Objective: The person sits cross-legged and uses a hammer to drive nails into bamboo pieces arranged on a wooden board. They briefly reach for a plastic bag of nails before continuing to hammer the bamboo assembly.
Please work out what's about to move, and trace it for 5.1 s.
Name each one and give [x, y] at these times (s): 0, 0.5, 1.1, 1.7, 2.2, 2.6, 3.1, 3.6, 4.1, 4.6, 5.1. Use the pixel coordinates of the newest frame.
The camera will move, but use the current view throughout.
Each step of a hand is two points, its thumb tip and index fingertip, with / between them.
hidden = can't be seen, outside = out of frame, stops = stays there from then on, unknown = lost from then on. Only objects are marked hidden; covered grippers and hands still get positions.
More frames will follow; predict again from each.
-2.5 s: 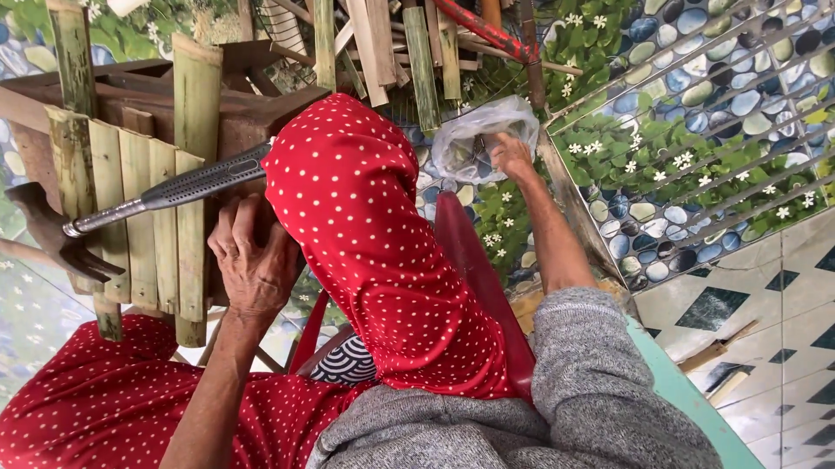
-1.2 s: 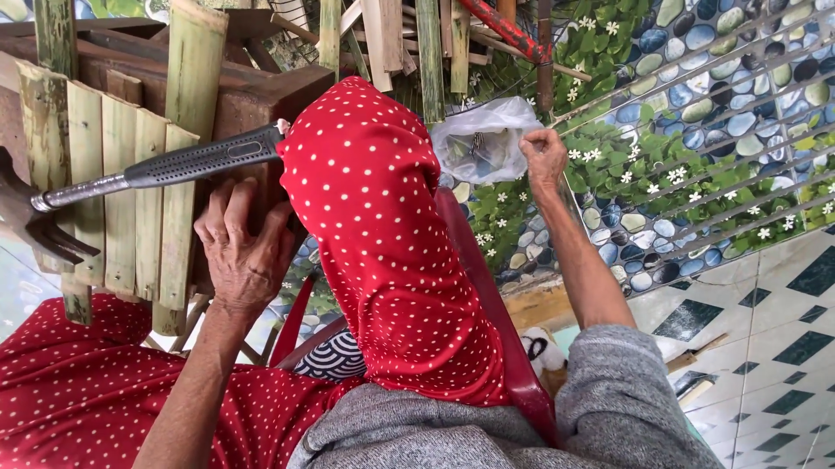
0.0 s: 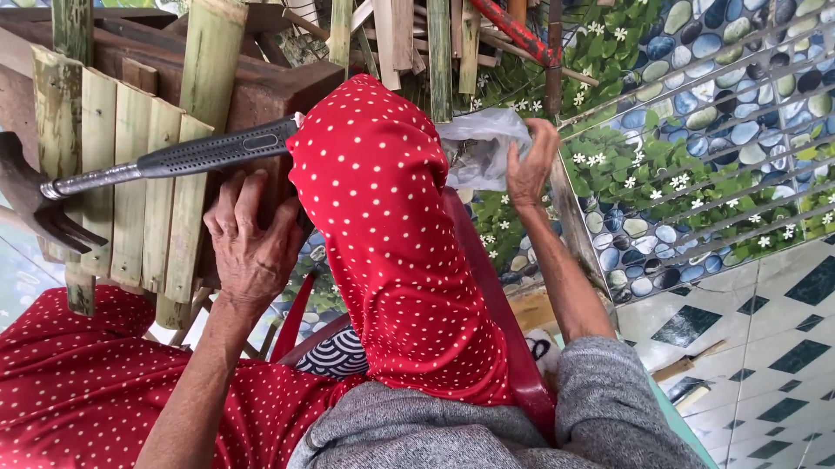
small metal nail: hidden hidden hidden hidden hidden hidden hidden hidden [48, 251] [65, 238] hidden
left hand: [286, 209]/[294, 204] [291, 208]/[294, 207] [295, 203]/[292, 213] [301, 206]/[298, 208] [300, 207]/[303, 203] [291, 212]/[304, 203] [292, 216]/[296, 207] [298, 221]/[297, 204] [25, 268]/[31, 239] [58, 250]/[68, 231] outside
right hand: [514, 143]/[528, 120] [486, 152]/[484, 142] [482, 148]/[480, 144] [479, 144]/[482, 140] [478, 151]/[489, 145] [477, 149]/[481, 148] [523, 73]/[525, 71] outside [50, 251]/[79, 243] [62, 238]/[82, 239] [142, 173]/[123, 141]

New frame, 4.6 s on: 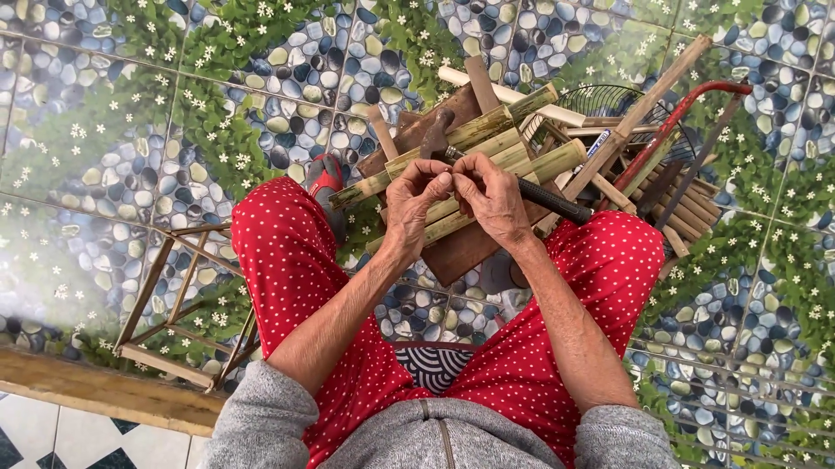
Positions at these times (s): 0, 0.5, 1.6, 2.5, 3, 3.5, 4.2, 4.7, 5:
claw hammer with black grip: [457, 155] [485, 166] [542, 120] [482, 130] [480, 131] [475, 133] [468, 141] [458, 150] [458, 151]
small metal nail: [451, 169] hidden [389, 154] [399, 156] stops
left hand: [449, 172]/[447, 168] [373, 139]/[370, 142] [392, 153]/[386, 150] [401, 155]/[395, 153] stops
right hand: [455, 169]/[453, 176] [481, 172]/[493, 155] [538, 138]/[538, 137] [481, 149]/[481, 148] [479, 149]/[479, 149] [473, 150]/[475, 152] [468, 154]/[470, 157] [460, 165]/[462, 164] [460, 166]/[462, 165]

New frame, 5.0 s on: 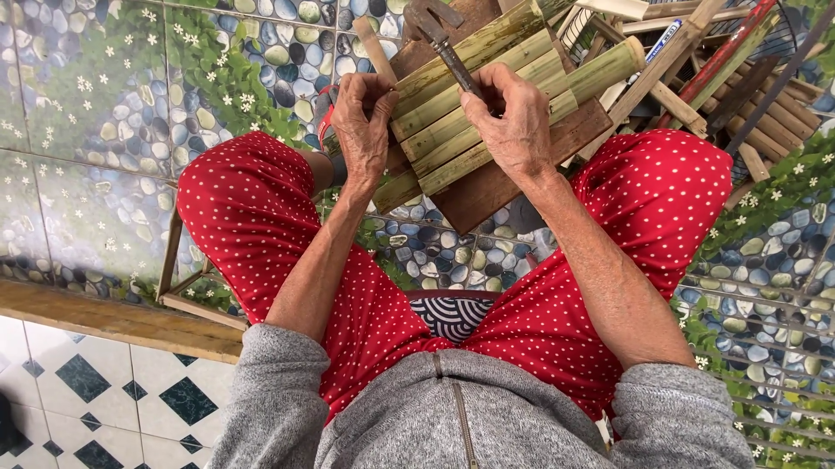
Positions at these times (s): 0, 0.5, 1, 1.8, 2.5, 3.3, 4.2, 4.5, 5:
claw hammer with black grip: [463, 76] [454, 86] [440, 116] [443, 106] [435, 116] stops
right hand: [465, 96]/[468, 95] [456, 105]/[463, 109] [440, 134]/[453, 129] [443, 123]/[456, 126] [439, 132]/[453, 131] [438, 130]/[449, 130] [435, 133]/[449, 131] [437, 128]/[451, 127] [431, 133]/[444, 133]

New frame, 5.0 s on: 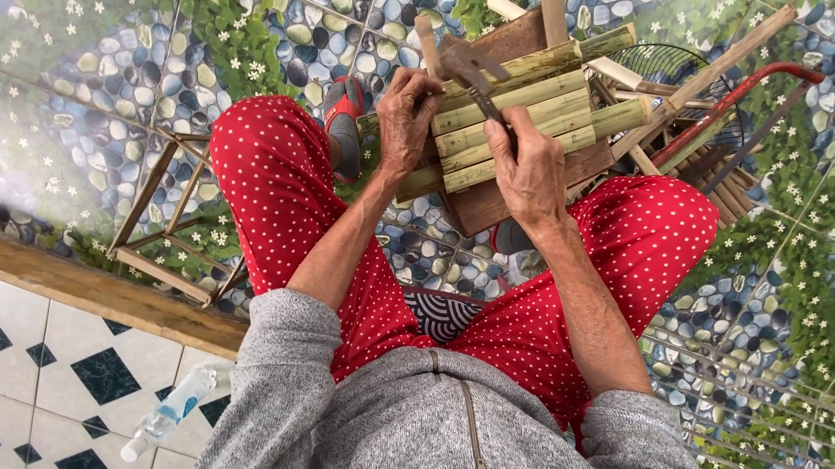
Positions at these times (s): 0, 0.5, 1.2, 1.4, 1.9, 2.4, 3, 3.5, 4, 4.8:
right hand: [489, 125]/[494, 129] [487, 125]/[495, 128] [482, 134]/[491, 135] [482, 133]/[490, 136] [487, 127]/[496, 133] [478, 139]/[486, 137] [480, 138]/[489, 138] stops

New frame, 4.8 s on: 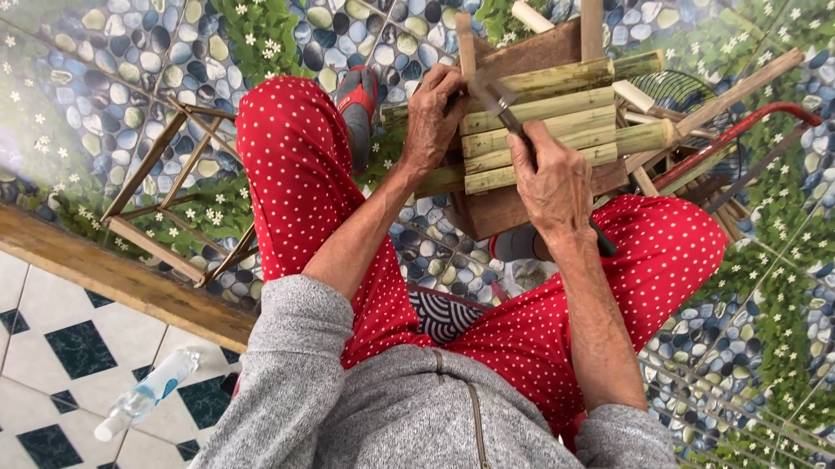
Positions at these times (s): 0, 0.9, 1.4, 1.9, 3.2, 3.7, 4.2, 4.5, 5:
claw hammer with black grip: [511, 122] [514, 122] [519, 119] [513, 123] [514, 125] [516, 123] [514, 123] [529, 116] [521, 118]
right hand: [513, 139]/[521, 139] [512, 137]/[522, 140] [517, 134]/[525, 130] [513, 139]/[523, 147] [513, 140]/[525, 143] [517, 139]/[522, 139] [516, 140]/[523, 144] [523, 132]/[534, 126] [520, 134]/[529, 134]

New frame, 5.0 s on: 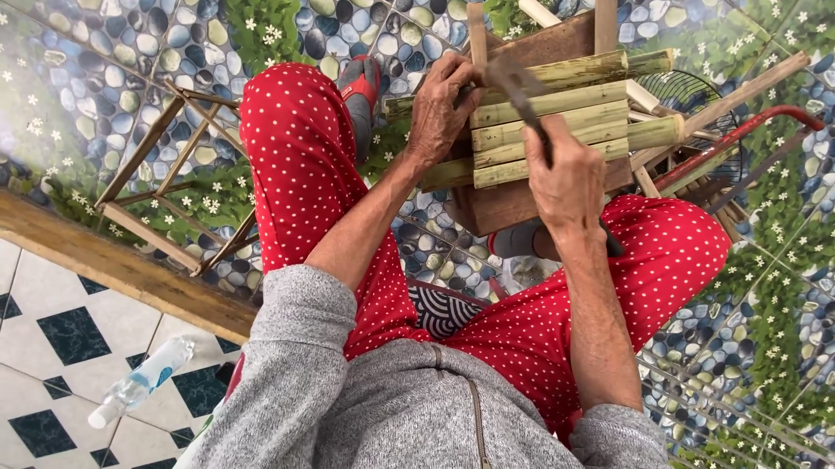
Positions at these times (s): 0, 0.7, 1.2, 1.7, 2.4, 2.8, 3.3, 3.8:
claw hammer with black grip: [528, 115] [524, 121] [524, 119] [557, 103] [521, 118] [529, 119] [537, 110] [527, 123]
right hand: [527, 132]/[535, 131] [518, 136]/[528, 136] [520, 136]/[526, 138] [554, 119]/[543, 133] [520, 139]/[527, 144] [524, 132]/[534, 142] [532, 131]/[536, 127] [526, 135]/[532, 139]

